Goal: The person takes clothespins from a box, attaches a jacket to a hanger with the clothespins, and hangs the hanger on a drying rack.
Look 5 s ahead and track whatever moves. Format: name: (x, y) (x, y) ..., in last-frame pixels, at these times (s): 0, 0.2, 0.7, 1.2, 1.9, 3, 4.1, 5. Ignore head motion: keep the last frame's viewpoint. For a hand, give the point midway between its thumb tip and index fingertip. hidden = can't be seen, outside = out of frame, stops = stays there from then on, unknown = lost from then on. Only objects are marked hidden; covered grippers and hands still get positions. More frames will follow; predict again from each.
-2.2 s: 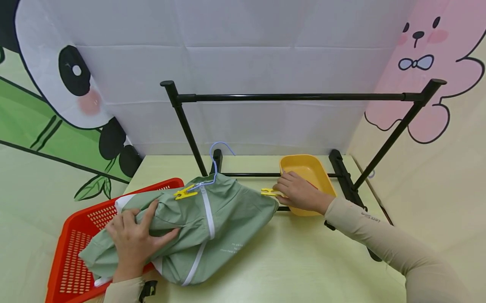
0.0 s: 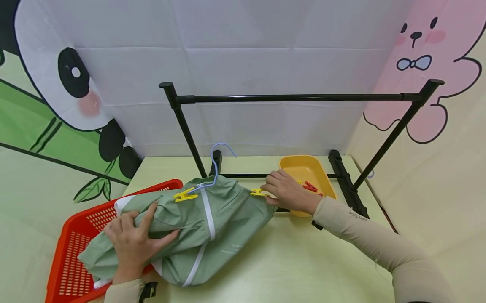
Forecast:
light blue hanger: (216, 176) (216, 176) (215, 176) (214, 174) (212, 174) stops
yellow clothespin: (259, 193) (259, 193) (259, 192) (260, 191) (259, 189) (259, 184) (257, 180) (257, 179)
yellow clothespin: (185, 195) (185, 195) (184, 195) (183, 194) (180, 194) (177, 191) stops

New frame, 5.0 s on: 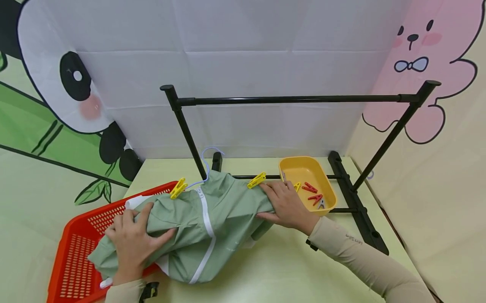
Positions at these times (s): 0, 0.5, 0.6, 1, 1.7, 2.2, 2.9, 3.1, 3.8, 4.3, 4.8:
green and white zip jacket: (197, 226) (198, 226) (199, 226) (200, 225) (205, 222) (208, 221) (213, 217) (213, 217) (215, 215) (215, 215) (215, 210)
light blue hanger: (208, 174) (211, 176) (211, 176) (214, 174) (219, 170) (222, 168) (231, 162) (232, 161) (235, 160) (236, 159) (239, 157)
yellow clothespin: (257, 180) (258, 182) (259, 182) (261, 183) (266, 182) (270, 179) (275, 176) (275, 176) stops
yellow clothespin: (178, 189) (181, 187) (182, 187) (184, 185) (190, 180) (194, 176) (203, 169) (204, 168) (208, 166) (209, 164) (210, 160)
left hand: (156, 214) (158, 212) (157, 211) (155, 211) (147, 212) (148, 213) (150, 219) (152, 220) (167, 231) (174, 237) (169, 224)
right hand: (252, 199) (252, 200) (253, 201) (255, 201) (260, 199) (263, 197) (266, 193) (267, 192) stops

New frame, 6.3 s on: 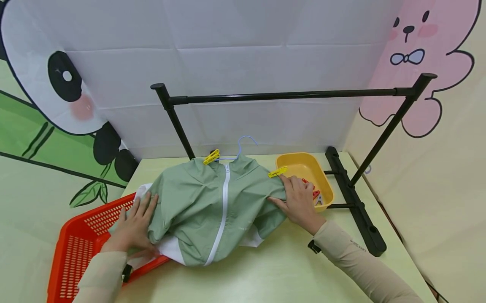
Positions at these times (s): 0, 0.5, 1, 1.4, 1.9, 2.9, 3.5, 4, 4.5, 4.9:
light blue hanger: (240, 154) (241, 155) (241, 156) (241, 157) (240, 158) (235, 162) (234, 164) (237, 161) (241, 158) (244, 154)
yellow clothespin: (278, 172) (279, 173) (279, 175) (278, 175) (277, 176) (272, 178) (270, 179) (274, 178) (277, 177) (281, 174)
yellow clothespin: (211, 157) (213, 159) (214, 161) (215, 163) (214, 165) (210, 170) (208, 172) (211, 170) (214, 165) (216, 160)
left hand: (154, 222) (155, 223) (156, 224) (159, 224) (164, 226) (166, 227) unknown
right hand: (268, 188) (268, 189) (268, 190) (267, 190) (266, 191) (261, 193) (260, 195) (264, 193) (268, 192) (270, 190)

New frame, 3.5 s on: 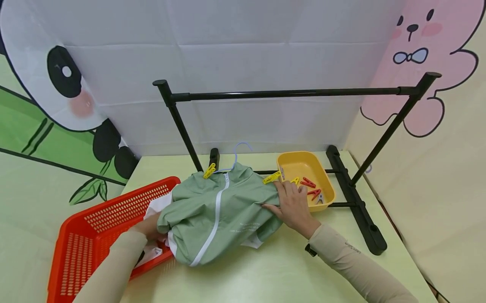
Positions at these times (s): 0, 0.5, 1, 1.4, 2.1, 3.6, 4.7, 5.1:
green and white zip jacket: (213, 214) (215, 212) (217, 209) (219, 205) (226, 198) (248, 190) (270, 188) (278, 188)
light blue hanger: (235, 162) (238, 159) (243, 156) (245, 152) (254, 144) (280, 132) (303, 128) (310, 128)
yellow clothespin: (272, 178) (276, 176) (279, 175) (282, 173) (294, 165) (319, 157) (342, 156) (348, 156)
yellow clothespin: (210, 170) (213, 168) (215, 163) (218, 158) (226, 146) (252, 130) (275, 126) (281, 125)
right hand: (262, 193) (266, 192) (270, 190) (272, 188) (283, 181) (305, 172) (327, 171) (334, 170)

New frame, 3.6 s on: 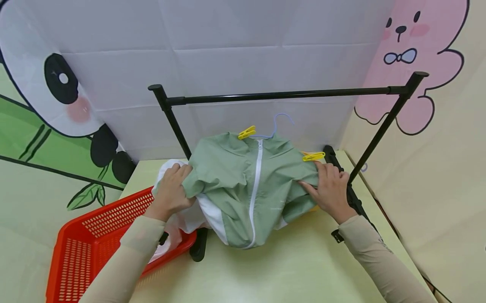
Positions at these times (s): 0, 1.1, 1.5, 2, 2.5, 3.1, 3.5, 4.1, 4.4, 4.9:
green and white zip jacket: (245, 191) (266, 188) (274, 189) (283, 186) (295, 186) (310, 183) (317, 183) (324, 184) stops
light blue hanger: (274, 133) (297, 129) (304, 128) (314, 126) (326, 125) (342, 123) (351, 123) (358, 122) stops
yellow clothespin: (314, 157) (336, 156) (342, 155) (352, 155) (362, 156) (378, 157) (388, 158) (397, 158) stops
yellow clothespin: (247, 132) (269, 128) (276, 126) (286, 123) (297, 121) (313, 118) (321, 118) (327, 117) stops
left hand: (187, 182) (216, 174) (226, 173) (238, 168) (253, 164) (270, 159) (278, 158) (287, 160) (289, 161) (291, 163)
right hand: (300, 172) (322, 170) (328, 169) (336, 169) (347, 169) (361, 169) (370, 170) (379, 169) stops

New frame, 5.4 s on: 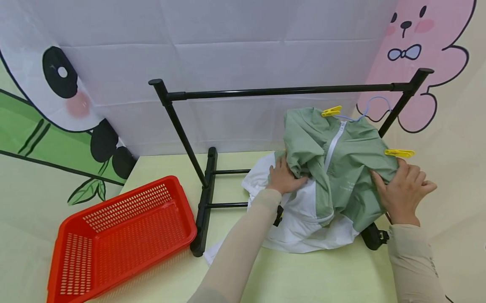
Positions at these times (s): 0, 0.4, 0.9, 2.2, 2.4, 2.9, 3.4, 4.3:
green and white zip jacket: (325, 178) (320, 179) (316, 178) (307, 183) (304, 184) (299, 189) (295, 192) (292, 193)
light blue hanger: (361, 116) (361, 116) (361, 115) (347, 121) (341, 122) (330, 127) (323, 131) (315, 134)
yellow clothespin: (399, 152) (395, 154) (395, 154) (384, 159) (380, 159) (369, 162) (363, 164) (356, 165)
yellow clothespin: (331, 111) (330, 112) (330, 110) (315, 117) (310, 120) (299, 127) (292, 132) (285, 135)
left hand: (289, 164) (275, 165) (260, 162) (224, 146) (224, 146) (224, 151) (226, 158) (226, 142)
right hand: (379, 165) (375, 166) (375, 166) (365, 172) (361, 174) (351, 177) (347, 179) (341, 181)

